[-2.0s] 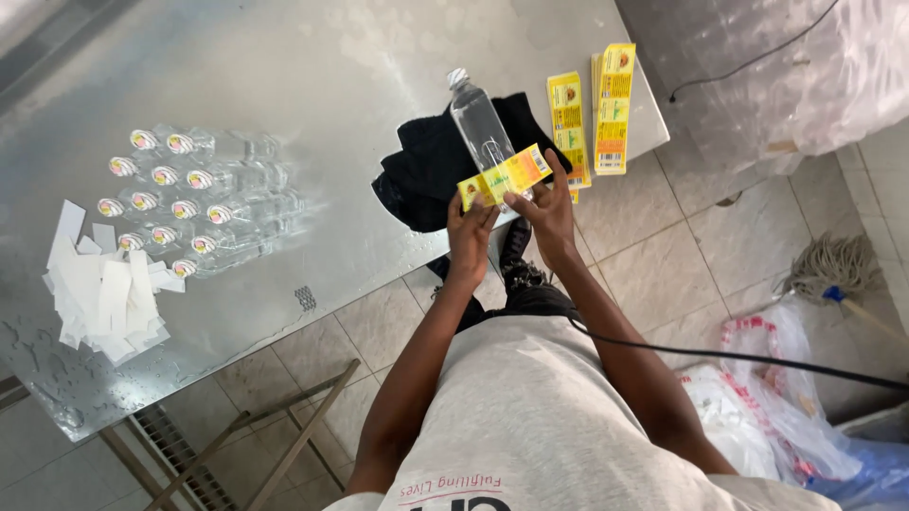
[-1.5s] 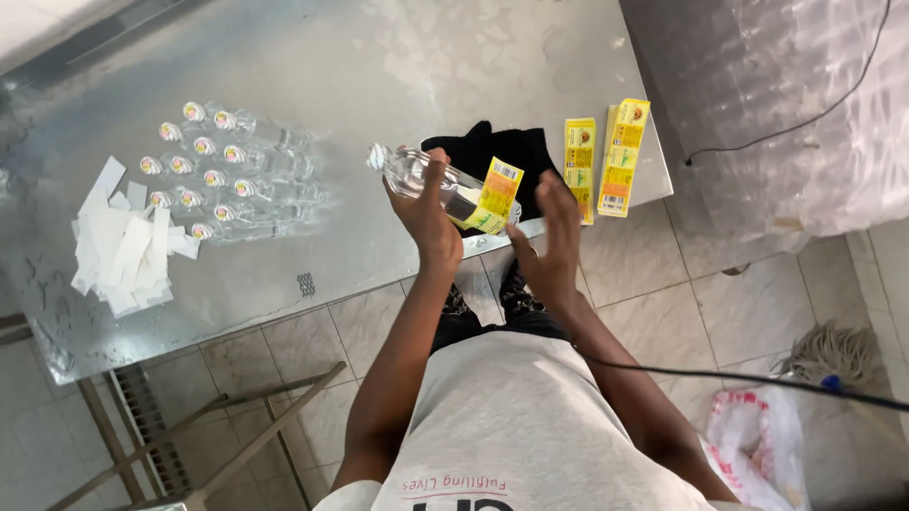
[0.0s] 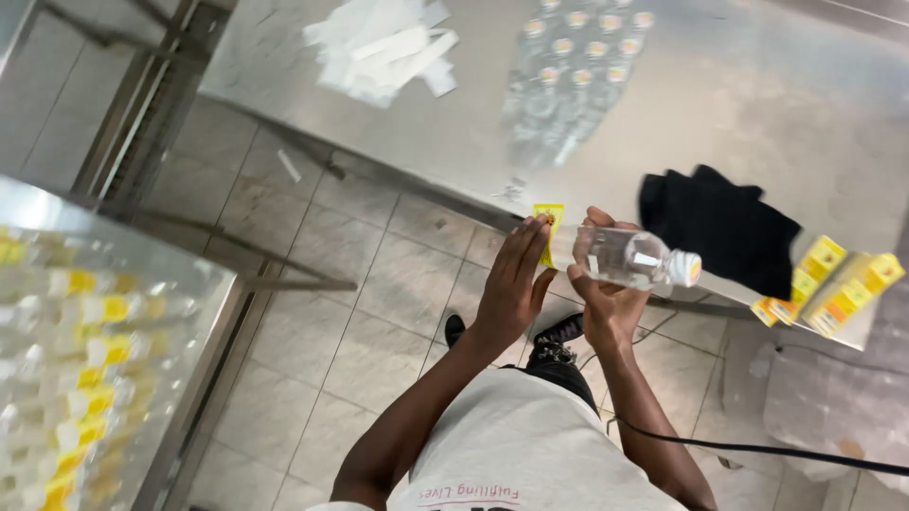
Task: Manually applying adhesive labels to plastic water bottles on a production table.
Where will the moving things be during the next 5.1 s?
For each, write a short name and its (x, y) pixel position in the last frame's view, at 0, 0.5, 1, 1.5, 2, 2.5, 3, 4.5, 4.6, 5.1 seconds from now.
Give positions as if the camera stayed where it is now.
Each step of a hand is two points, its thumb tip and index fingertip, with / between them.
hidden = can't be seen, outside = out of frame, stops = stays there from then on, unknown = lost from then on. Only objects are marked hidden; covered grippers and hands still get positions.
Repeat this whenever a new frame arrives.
clear plastic water bottle: (619, 257) (343, 325) (152, 385) hidden hidden hidden hidden hidden hidden hidden
yellow adhesive label: (548, 231) (360, 313) hidden hidden hidden hidden hidden hidden hidden hidden
clear plastic water bottle: (537, 111) (537, 111) (537, 111) (537, 111) (537, 111) (524, 115) (674, 209) (767, 227) stops
yellow adhesive label: hidden hidden hidden hidden hidden hidden (803, 277) (789, 224) (779, 226) (812, 225)
left hand: (557, 270)/(548, 228) (360, 328)/(339, 303) (161, 367)/(120, 418) (392, 274)/(401, 247) (529, 170)/(493, 132) (517, 127)/(499, 92) (688, 191)/(661, 171) (784, 200)/(790, 196) (780, 198)/(786, 192) (803, 206)/(802, 199)
right hand: (566, 266)/(614, 226) (367, 354)/(339, 289) (459, 315)/(459, 274) (405, 322)/(410, 263) (593, 280)/(547, 258) (750, 339)/(760, 328) (777, 325)/(773, 310) (780, 209)/(814, 196) (778, 204)/(802, 194) (826, 209)/(832, 197)

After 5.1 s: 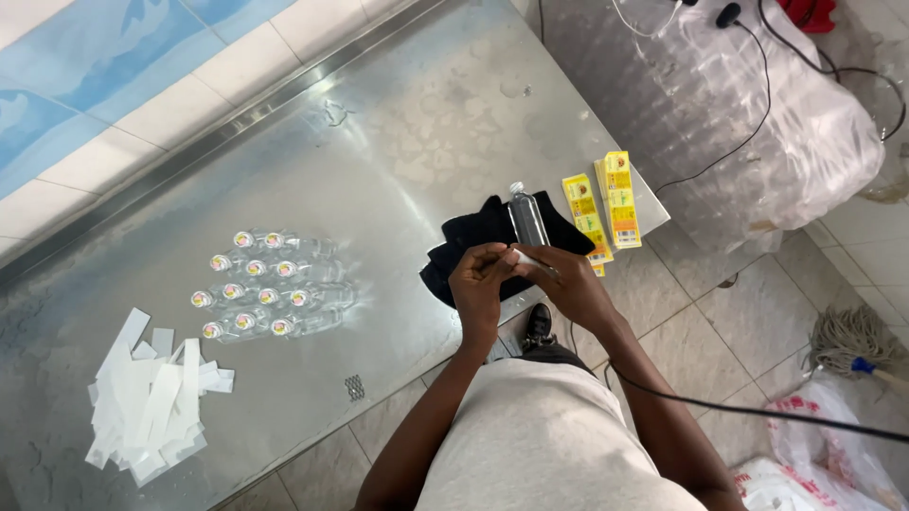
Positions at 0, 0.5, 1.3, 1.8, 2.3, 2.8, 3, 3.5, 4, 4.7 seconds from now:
yellow adhesive label: (530, 260) (547, 226) (509, 240) (470, 285) (448, 288) (476, 274) (432, 285) (477, 294) (539, 263) (534, 264)
white label backing strip: hidden (562, 207) (499, 272) (457, 296) (345, 354) (156, 414) hidden hidden hidden hidden
left hand: (510, 255)/(505, 247) (499, 239)/(488, 229) (448, 274)/(450, 260) (445, 286)/(452, 272) (304, 385)/(311, 379) (145, 441)/(150, 452) (282, 390)/(294, 381) (461, 292)/(464, 290) (524, 268)/(517, 272) (524, 263)/(514, 270)
right hand: (517, 266)/(512, 246) (592, 225)/(592, 233) (537, 225)/(534, 229) (458, 286)/(454, 282) (474, 264)/(473, 256) (501, 265)/(501, 258) (477, 293)/(470, 299) (539, 299)/(526, 292) (561, 256)/(562, 260) (552, 255)/(558, 255)

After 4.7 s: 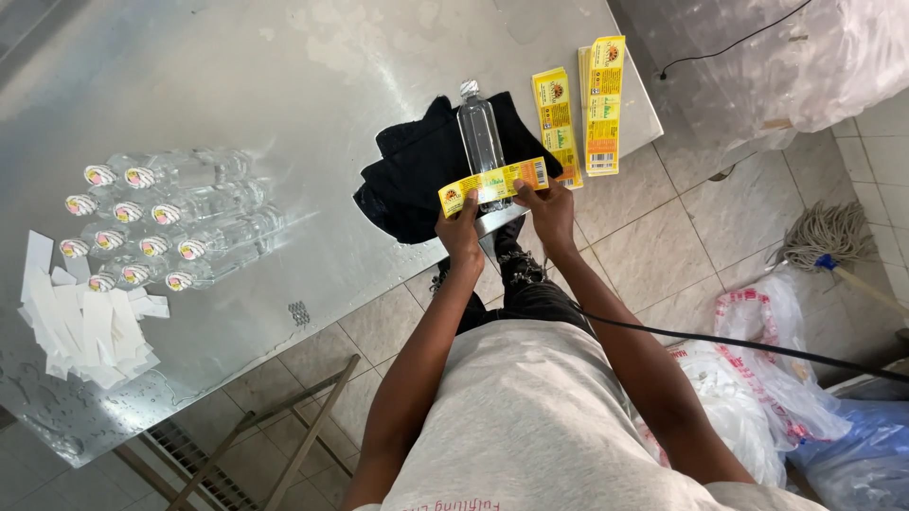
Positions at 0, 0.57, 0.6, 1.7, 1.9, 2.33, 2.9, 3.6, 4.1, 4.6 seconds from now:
clear plastic water bottle: (483, 142) (483, 142) (483, 142) (452, 251) (427, 289) (344, 361) outside outside hidden hidden
yellow adhesive label: (493, 186) (492, 181) (493, 179) (513, 270) (477, 311) (308, 412) hidden hidden hidden hidden
clear plastic water bottle: (222, 264) (222, 264) (222, 264) (222, 264) (222, 264) (222, 264) (222, 264) (222, 264) (222, 264) (240, 271)
left hand: (479, 187)/(469, 191) (486, 184)/(476, 188) (486, 185)/(476, 189) (471, 231)/(414, 216) (459, 276)/(399, 244) (366, 417)/(304, 424) (327, 503)/(289, 490) outside (290, 368)/(261, 378) (267, 260)/(209, 265)
right hand: (512, 180)/(521, 176) (484, 191)/(537, 176) (486, 193)/(534, 174) (504, 264)/(487, 222) (479, 290)/(463, 247) (332, 401)/(340, 352) outside (368, 410)/(336, 392) (427, 400)/(418, 366) (540, 315)/(547, 286)

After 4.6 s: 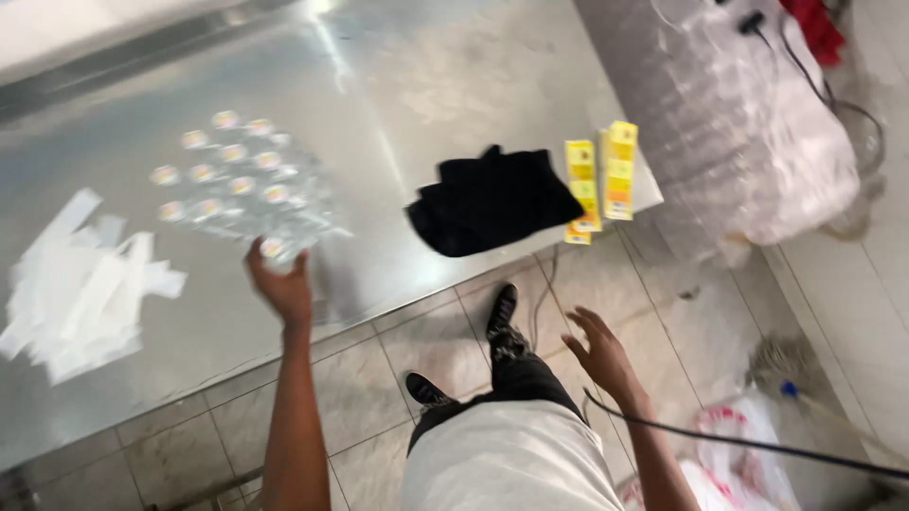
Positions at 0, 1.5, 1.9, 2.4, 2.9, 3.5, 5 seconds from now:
clear plastic water bottle: (286, 250) (522, 172) stops
yellow adhesive label: hidden (563, 221) (509, 173) (481, 181) (470, 179) (561, 159) (509, 223)
white label backing strip: hidden hidden hidden hidden (496, 205) (557, 194) (87, 292)
left hand: (308, 252)/(259, 238) (535, 176)/(530, 170) (483, 166)/(482, 158) (472, 182)/(475, 176) (431, 157)/(430, 152) (514, 169)/(512, 162) (81, 335)/(84, 334)
right hand: (564, 336)/(570, 311) (548, 167)/(547, 144) (493, 176)/(497, 146) (482, 188)/(480, 169) (538, 227)/(534, 226) (596, 151)/(591, 151) (542, 215)/(547, 206)

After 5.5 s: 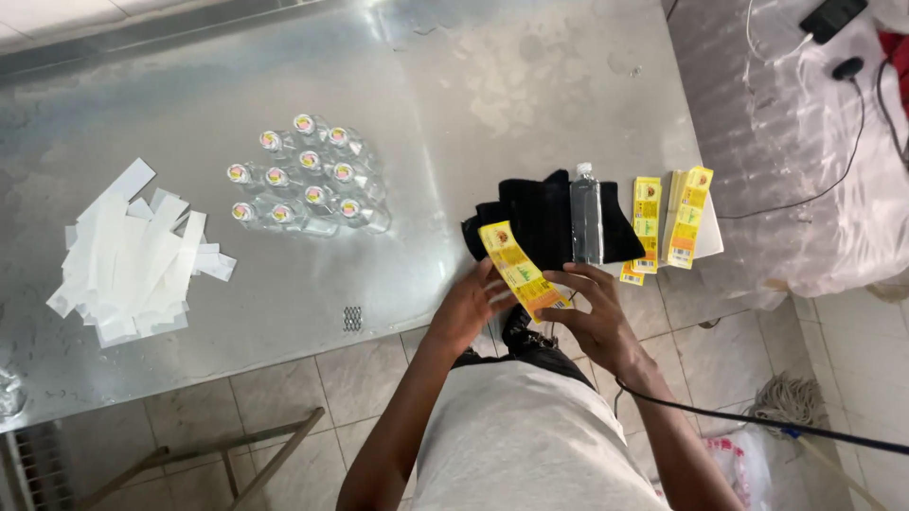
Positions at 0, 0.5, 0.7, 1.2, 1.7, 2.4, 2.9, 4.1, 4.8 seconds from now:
clear plastic water bottle: (587, 216) (587, 216) (587, 216) (587, 216) (587, 216) (587, 216) (587, 221) (543, 289) outside
yellow adhesive label: (520, 271) (593, 262) (589, 249) (587, 241) (585, 243) (587, 242) (629, 244) (473, 332) outside
left hand: (486, 266)/(507, 261) (574, 260)/(565, 256) (574, 246)/(565, 249) (569, 245)/(552, 246) (571, 245)/(555, 244) (572, 249)/(557, 248) (602, 201)/(557, 177) (511, 364)/(472, 346) outside
right hand: (556, 312)/(541, 313) (639, 302)/(642, 262) (637, 294)/(620, 277) (611, 243)/(609, 244) (606, 242)/(603, 245) (598, 246)/(612, 240) (628, 278)/(640, 232) (509, 331)/(517, 284) outside

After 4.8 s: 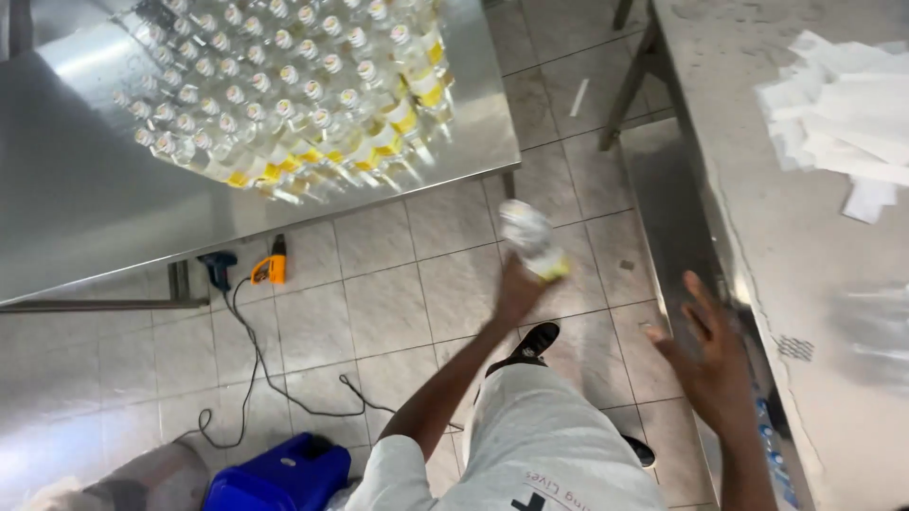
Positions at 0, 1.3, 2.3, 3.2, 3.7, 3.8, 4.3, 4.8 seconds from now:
left hand: (565, 277)/(545, 246) (823, 369)/(851, 313) outside outside outside outside outside outside
right hand: (652, 336)/(691, 278) outside outside outside outside outside outside outside

